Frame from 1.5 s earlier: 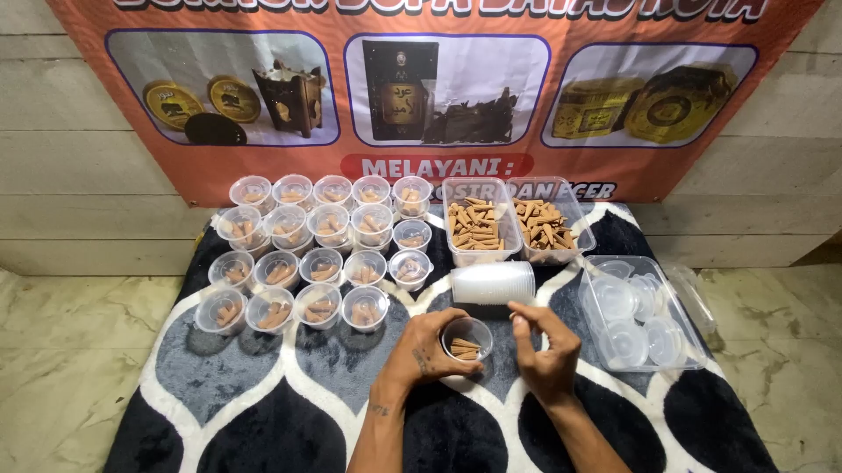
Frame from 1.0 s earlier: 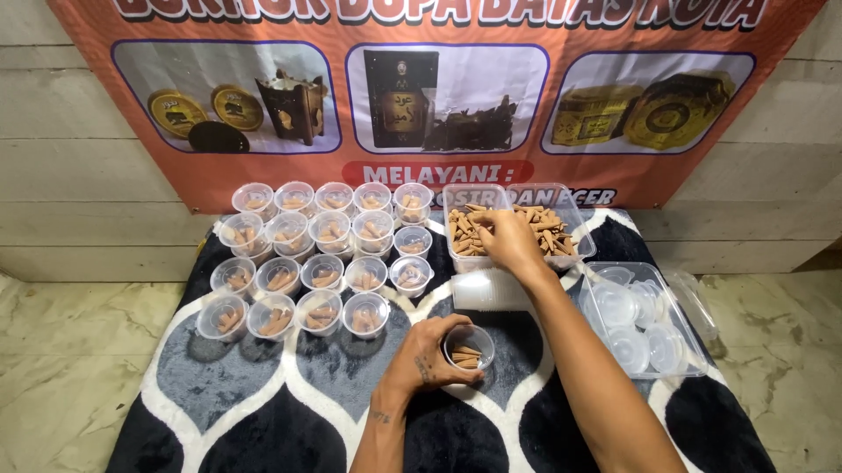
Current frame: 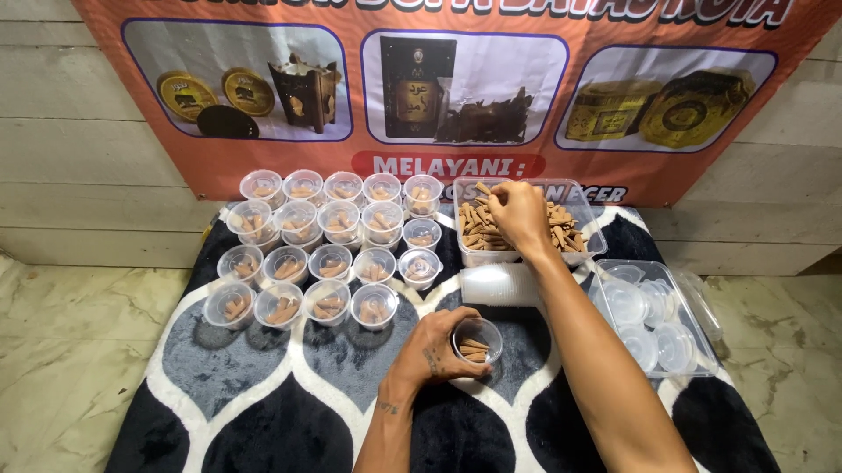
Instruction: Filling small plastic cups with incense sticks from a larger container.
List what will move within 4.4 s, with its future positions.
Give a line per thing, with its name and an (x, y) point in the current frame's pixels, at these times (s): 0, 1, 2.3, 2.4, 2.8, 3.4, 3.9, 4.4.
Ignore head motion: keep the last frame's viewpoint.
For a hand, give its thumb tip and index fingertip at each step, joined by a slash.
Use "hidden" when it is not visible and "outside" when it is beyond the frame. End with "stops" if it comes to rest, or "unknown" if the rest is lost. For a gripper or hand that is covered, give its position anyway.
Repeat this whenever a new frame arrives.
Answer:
brown incense cone: (483, 189) (480, 322) (463, 336) (469, 338) (469, 339) hidden hidden hidden
left hand: (492, 375)/(485, 322) (480, 369)/(481, 321) stops
right hand: (492, 198)/(487, 191) (492, 333)/(486, 330) (480, 349)/(468, 334) (484, 347)/(469, 331) (482, 345)/(483, 346) (480, 344)/(467, 327) (476, 347)/(481, 349) (477, 348)/(485, 356)

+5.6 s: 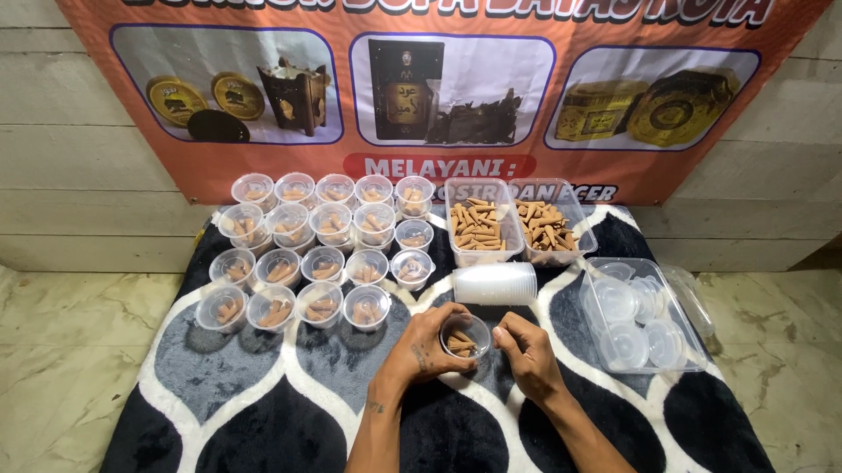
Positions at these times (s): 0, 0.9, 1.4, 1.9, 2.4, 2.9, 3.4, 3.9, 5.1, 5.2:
brown incense cone: hidden hidden hidden hidden (472, 204) (473, 310) (464, 332) (462, 334) hidden hidden
right hand: (497, 329)/(500, 350) (456, 218)/(454, 210) (453, 223)/(449, 221) (460, 221)/(456, 217) (474, 220)/(469, 211) (485, 319)/(479, 305) (472, 332)/(464, 316) (478, 331)/(467, 315) (624, 343)/(631, 344) (625, 344)/(634, 336)

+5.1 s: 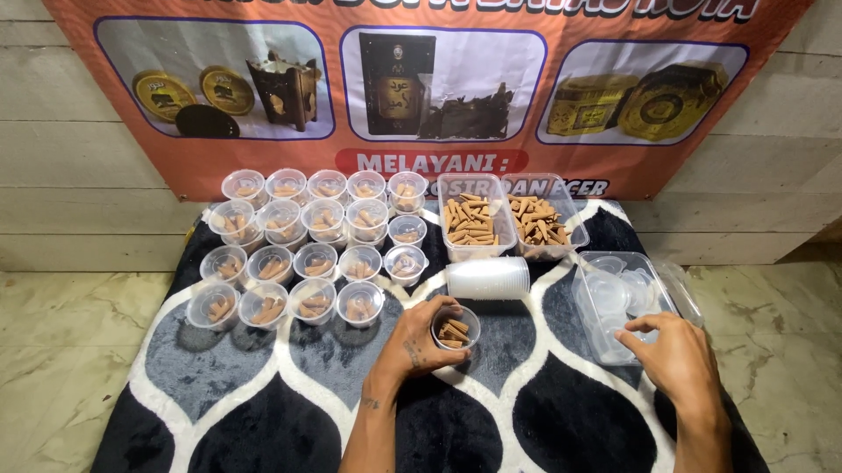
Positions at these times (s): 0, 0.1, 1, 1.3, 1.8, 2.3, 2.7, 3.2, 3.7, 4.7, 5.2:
round clear plastic lid: hidden hidden (659, 324) (625, 293) (467, 313) (459, 323) stops
left hand: (469, 353)/(461, 310) (468, 355)/(461, 310) (469, 355)/(461, 309) (471, 357)/(461, 309) (478, 355)/(461, 308) (473, 353)/(457, 308) (473, 352)/(459, 309) (470, 352)/(461, 307) (467, 351)/(463, 305) (456, 345)/(457, 309) (444, 343)/(456, 310)
right hand: (616, 333)/(623, 334) (618, 334)/(626, 326) (654, 318)/(657, 320) (617, 297)/(618, 282) (483, 316)/(474, 298) (476, 324)/(469, 299) (474, 324)/(468, 298) (474, 326)/(463, 300) (478, 327)/(455, 301) (440, 341)/(451, 303) (435, 339)/(454, 307)

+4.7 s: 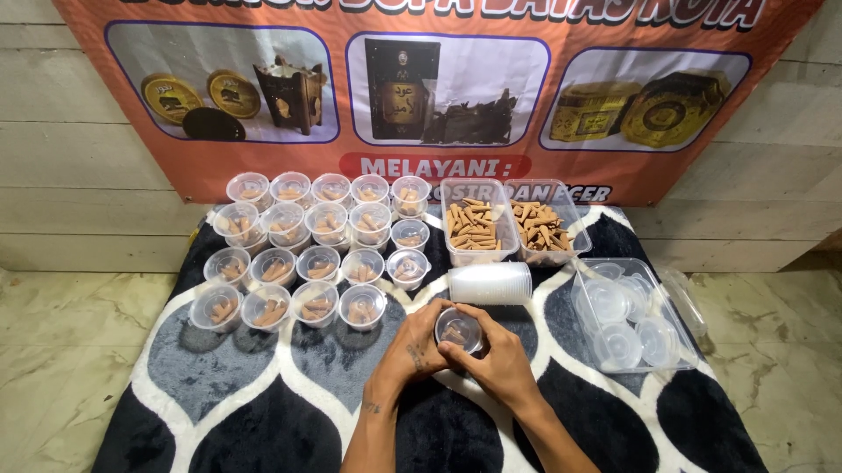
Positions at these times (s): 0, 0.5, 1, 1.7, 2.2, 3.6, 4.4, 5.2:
left hand: (457, 350)/(459, 315) (446, 348)/(458, 316) (430, 331)/(456, 315) (447, 322)/(448, 326) (446, 323)/(447, 327) (459, 338)/(463, 300) (454, 332)/(458, 295) (442, 312)/(455, 299)
right hand: (442, 346)/(453, 309) (437, 344)/(456, 312) (438, 345)/(457, 314) (436, 362)/(457, 320) (437, 369)/(459, 324) (466, 337)/(475, 305) (460, 349)/(470, 293) (454, 351)/(463, 296)

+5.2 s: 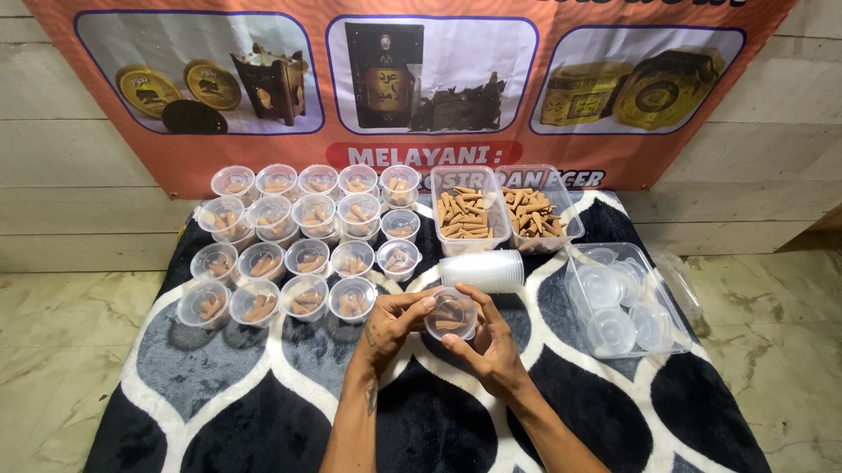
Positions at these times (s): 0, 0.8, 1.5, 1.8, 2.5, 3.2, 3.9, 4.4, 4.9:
right hand: (445, 342)/(454, 286) (432, 345)/(464, 283) (459, 325)/(464, 277) (456, 325)/(469, 275) (441, 336)/(465, 277) (457, 334)/(461, 280) (456, 336)/(460, 281) (466, 332)/(466, 278) (479, 329)/(465, 283)

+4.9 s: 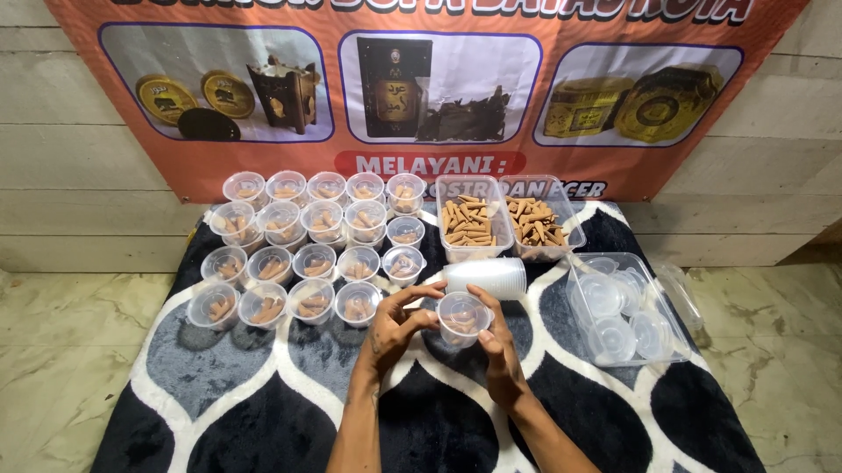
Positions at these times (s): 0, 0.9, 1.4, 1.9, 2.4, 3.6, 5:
small clear plastic cup: (460, 319) (461, 322) (462, 320) (447, 313) (442, 308) (209, 264) (212, 259)
round clear plastic lid: (462, 314) (462, 317) (464, 316) (447, 309) (442, 304) (207, 260) (209, 255)
left hand: (436, 315)/(445, 298) (439, 316)/(443, 305) (439, 313)/(444, 294) (462, 335)/(456, 295) (457, 334)/(447, 291) (230, 276)/(199, 256) (242, 243)/(155, 198)
right hand: (481, 333)/(468, 289) (481, 335)/(464, 293) (481, 350)/(477, 289) (441, 342)/(465, 302) (440, 343)/(476, 294) (444, 336)/(465, 286) (440, 336)/(437, 314)

